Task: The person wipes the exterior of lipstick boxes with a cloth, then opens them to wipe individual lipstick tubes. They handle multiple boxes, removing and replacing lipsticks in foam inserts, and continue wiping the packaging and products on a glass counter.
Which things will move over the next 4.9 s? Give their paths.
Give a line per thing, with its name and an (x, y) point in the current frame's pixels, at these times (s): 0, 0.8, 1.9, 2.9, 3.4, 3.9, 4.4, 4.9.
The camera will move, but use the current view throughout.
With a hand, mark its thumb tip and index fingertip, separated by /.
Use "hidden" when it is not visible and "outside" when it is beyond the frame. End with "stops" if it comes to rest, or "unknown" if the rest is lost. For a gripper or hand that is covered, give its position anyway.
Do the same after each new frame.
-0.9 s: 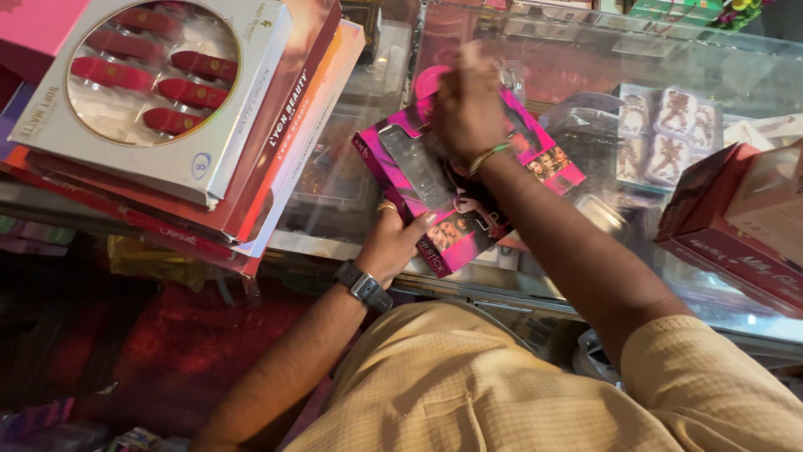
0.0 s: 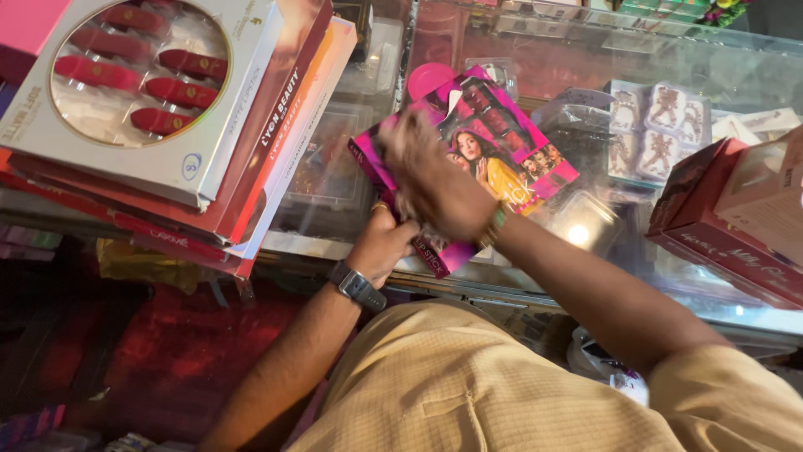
pink lipstick box: (464, 169) (458, 172) (462, 163) (476, 147) (567, 117) (587, 87) stops
beige wiping cloth: (408, 157) (543, 172) (593, 192) (585, 239) (682, 188) (634, 113) (401, 173) (384, 138)
black lipstick tray: hidden hidden hidden (352, 170) (390, 168) (436, 185) (434, 184) (439, 191)
dark red lipstick tube: hidden hidden hidden hidden (390, 134) (415, 150) (414, 144) (420, 138)
left hand: (427, 224)/(425, 205) (431, 224)/(427, 207) (424, 215)/(420, 186) (349, 180)/(331, 148) (339, 182)/(309, 147) (369, 179)/(358, 155) (358, 158)/(359, 147) (367, 160)/(367, 151)
right hand: (428, 194)/(413, 156) (534, 191)/(530, 151) (587, 172)/(573, 164) (585, 151)/(573, 151) (675, 94)/(668, 103) (642, 63)/(657, 31) (416, 211)/(380, 181) (403, 198)/(380, 166)

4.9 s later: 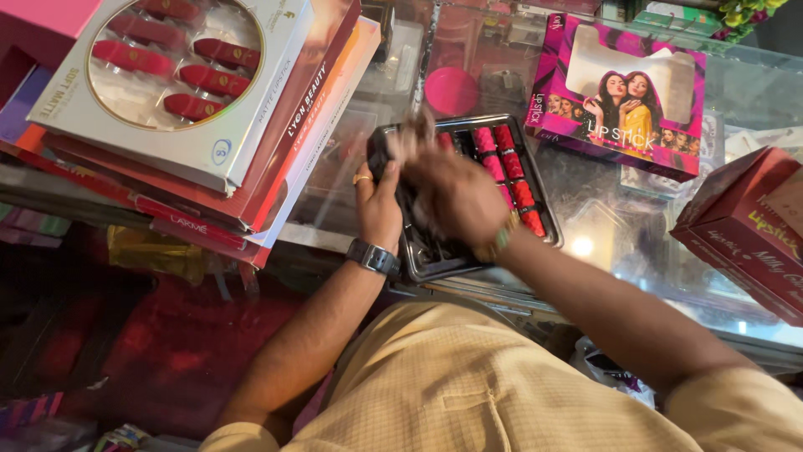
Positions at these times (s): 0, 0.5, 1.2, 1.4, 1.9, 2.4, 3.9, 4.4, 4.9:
beige wiping cloth: (414, 141) (429, 138) (470, 194) (467, 191) (494, 202) (483, 219) (581, 252) (552, 244) (497, 221)
black lipstick tray: (462, 195) (460, 187) (444, 193) stops
dark red lipstick tube: (445, 142) (441, 152) (435, 166) (435, 165) (471, 184) (467, 163) hidden (560, 153) (560, 153)
left hand: (393, 162)/(392, 154) (393, 155)/(389, 149) (437, 194)/(444, 104) (433, 190)/(458, 116) (479, 211)/(465, 131) (484, 214)/(465, 113) (564, 153)/(565, 146) (546, 134)/(562, 100) (470, 186)/(490, 112)
right hand: (429, 201)/(409, 168) (450, 191)/(424, 165) (497, 230)/(483, 217) (500, 232)/(485, 220) (523, 187)/(517, 151) (496, 195)/(492, 158) (590, 218)/(589, 221) (540, 226)/(551, 222) (491, 238)/(499, 218)

